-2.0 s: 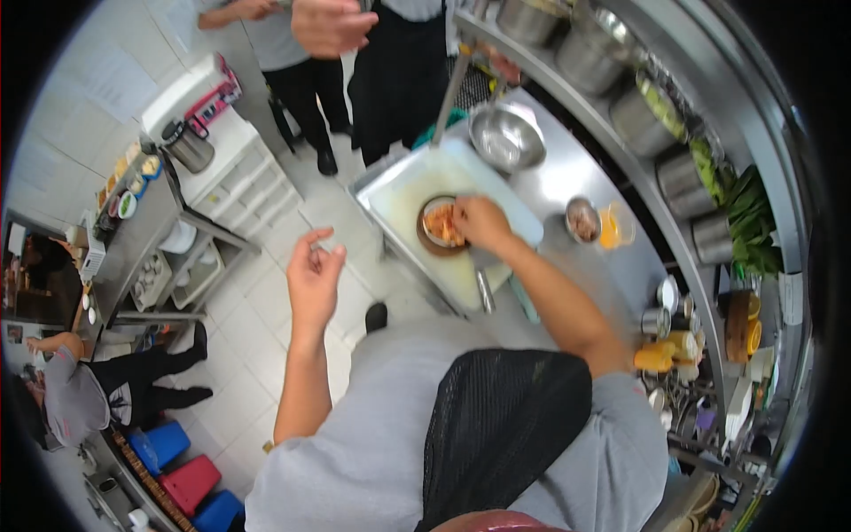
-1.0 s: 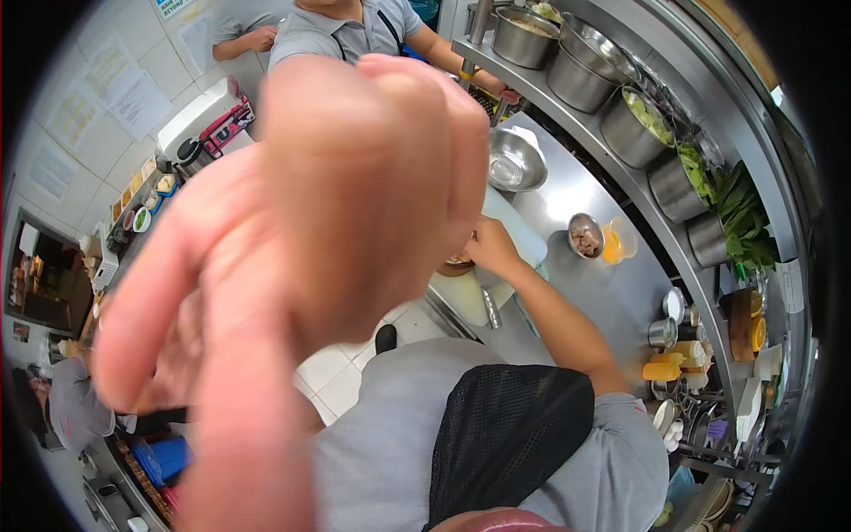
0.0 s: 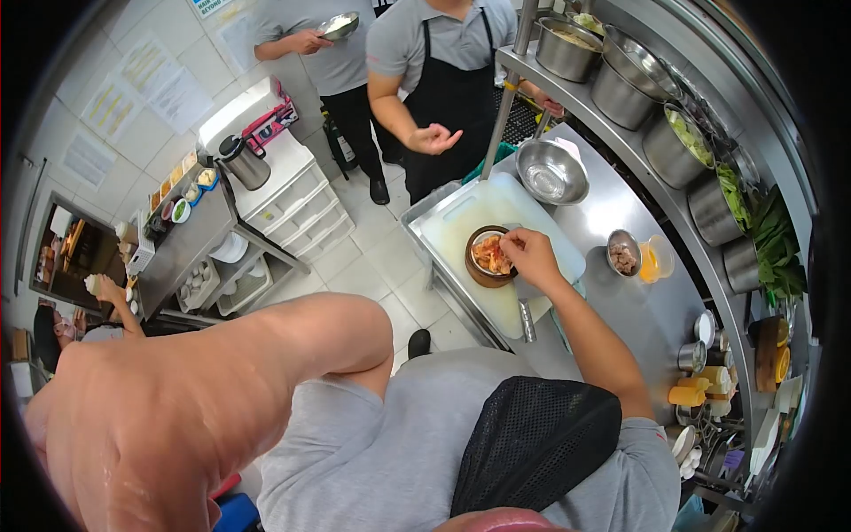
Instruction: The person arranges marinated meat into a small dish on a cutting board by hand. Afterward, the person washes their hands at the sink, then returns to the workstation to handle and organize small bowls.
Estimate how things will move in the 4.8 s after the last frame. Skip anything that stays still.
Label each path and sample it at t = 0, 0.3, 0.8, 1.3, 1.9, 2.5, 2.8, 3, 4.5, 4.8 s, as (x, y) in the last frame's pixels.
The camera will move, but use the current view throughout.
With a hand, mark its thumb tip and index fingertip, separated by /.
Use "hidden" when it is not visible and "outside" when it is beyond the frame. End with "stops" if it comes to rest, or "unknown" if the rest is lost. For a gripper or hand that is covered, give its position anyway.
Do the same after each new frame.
wide shallow steel bowl: (641, 65) (641, 65) (641, 65) (641, 65) (641, 65) (641, 65) (636, 57) (618, 32) (584, 23) (584, 23)
left hand: (98, 516)/(115, 504) (90, 509)/(139, 496) outside/(154, 519) (239, 310)/(325, 264) (354, 347)/(352, 350) (364, 318)/(359, 318) (362, 331)/(357, 331) (355, 354)/(351, 356) (360, 355)/(357, 357) (362, 347)/(360, 349)
right hand: (503, 240)/(506, 241) (499, 240)/(502, 241) (494, 240)/(495, 241) (511, 230)/(512, 229) (603, 235)/(602, 235) (650, 100)/(657, 81) (657, 82)/(654, 72) (639, 52)/(637, 44) (634, 74)/(638, 75) (646, 83)/(642, 72)

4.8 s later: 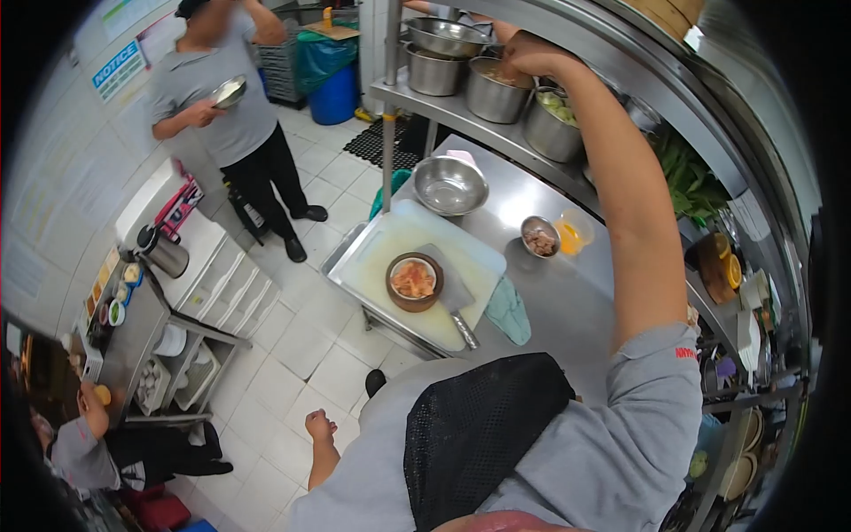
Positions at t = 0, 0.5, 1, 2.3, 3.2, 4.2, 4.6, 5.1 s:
small brown piece of food: hidden hidden hidden hidden hidden (512, 50) (466, 132) (413, 267)
left hand: (322, 404)/(320, 406) (321, 403)/(320, 406) (324, 410)/(324, 413) (320, 404)/(322, 408) (323, 407)/(324, 411) (320, 403)/(320, 406) (318, 398)/(319, 402) (341, 346)/(337, 342)
right hand: (515, 75)/(510, 65) (503, 76)/(509, 73) (504, 66)/(504, 63) (507, 67)/(505, 61) (509, 71)/(508, 69) (512, 34)/(510, 39) (470, 143)/(466, 146) (418, 270)/(414, 268)

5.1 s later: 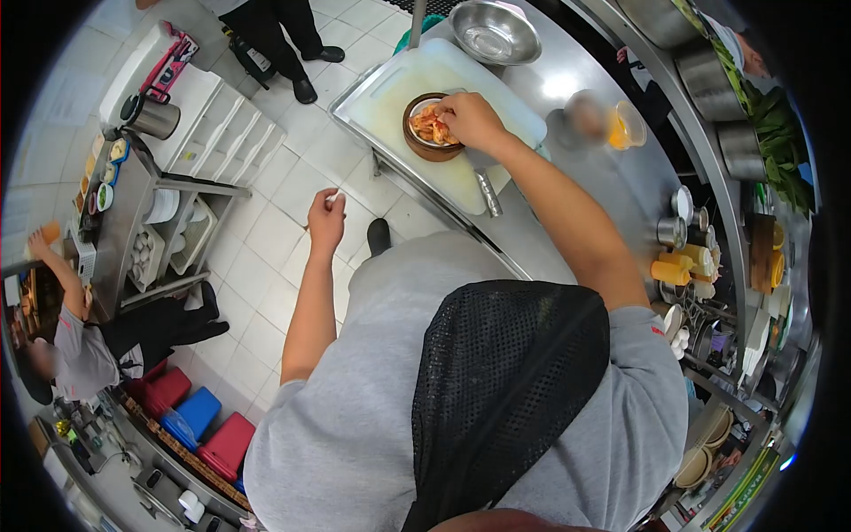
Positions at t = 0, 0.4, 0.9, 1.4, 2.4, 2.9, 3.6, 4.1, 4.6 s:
brown clay pot with a dish of marinated meat: (433, 126) (433, 126) (433, 126) (435, 122) (448, 115) (582, 150) (657, 209) (663, 213) (667, 324)
left hand: (341, 194)/(337, 189) (408, 161)/(401, 142) (439, 168)/(428, 141) (412, 98)/(412, 83) (439, 88)/(446, 86) (563, 111)/(560, 106) (643, 182)/(635, 174) (646, 186)/(633, 180) (587, 375)/(589, 369)
right hand: (445, 114)/(441, 111) (442, 108)/(442, 101) (445, 112)/(437, 102) (464, 115)/(461, 110) (531, 338)/(532, 335) (506, 401)/(507, 399) (431, 450)/(432, 445) (387, 458)/(384, 457) (438, 493)/(437, 491)

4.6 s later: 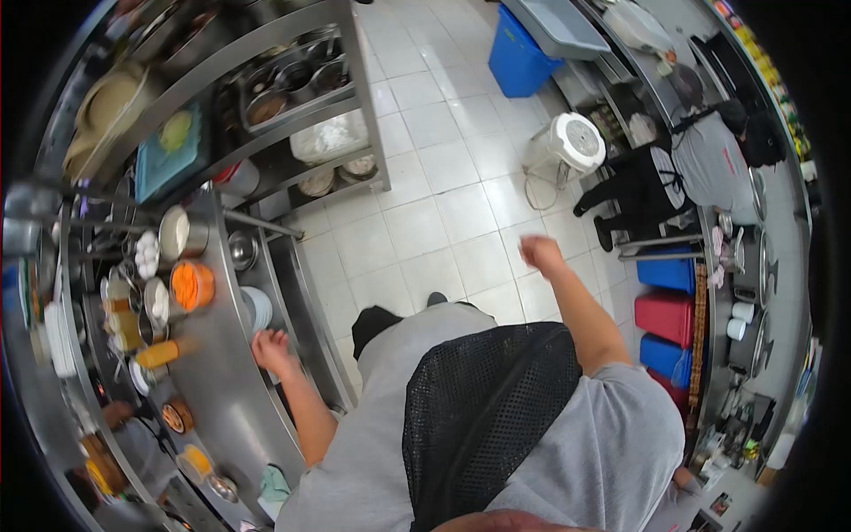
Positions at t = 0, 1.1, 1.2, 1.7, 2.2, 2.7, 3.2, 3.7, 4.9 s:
left hand: (262, 330)/(258, 328) (408, 20)/(408, 37) (395, 27)/(394, 46) (377, 8)/(380, 16) outside outside outside outside outside
right hand: (524, 237)/(523, 239) (543, 122)/(542, 120) (534, 84)/(533, 83) outside outside outside outside outside outside

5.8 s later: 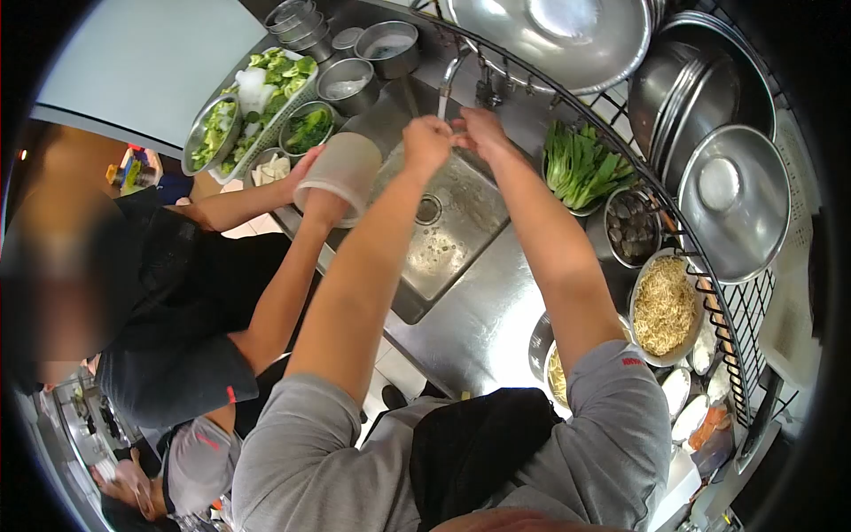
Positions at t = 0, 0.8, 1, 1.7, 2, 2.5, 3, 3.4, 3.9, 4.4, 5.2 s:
left hand: (450, 127)/(452, 123) (442, 314)/(441, 305) (394, 368)/(390, 344) (348, 531)/(359, 527) outside (440, 509)/(441, 503) outside outside outside outside outside
right hand: (462, 104)/(457, 110) (412, 259)/(412, 268) (386, 320)/(392, 314) (233, 486)/(230, 469) (251, 481)/(253, 472) outside outside outside outside outside outside

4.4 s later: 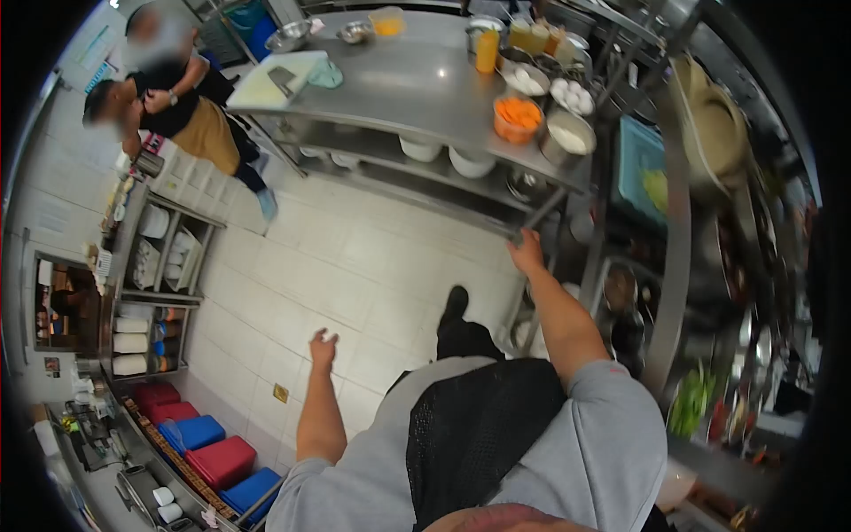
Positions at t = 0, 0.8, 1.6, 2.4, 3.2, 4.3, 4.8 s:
white bowl: hidden hidden hidden (493, 181) (377, 51) (387, 33) (387, 33)
left hand: (337, 333)/(325, 326) (372, 211)/(367, 208) (469, 177)/(469, 181) (468, 194)/(476, 188) (370, 63)/(370, 61) (357, 87)/(353, 87) (376, 66)/(373, 64)
right hand: (509, 241)/(522, 225) (518, 158)/(530, 157) (521, 185)/(527, 181) (488, 216)/(495, 209) (528, 230)/(532, 225) (532, 192)/(543, 197) (527, 204)/(535, 212)

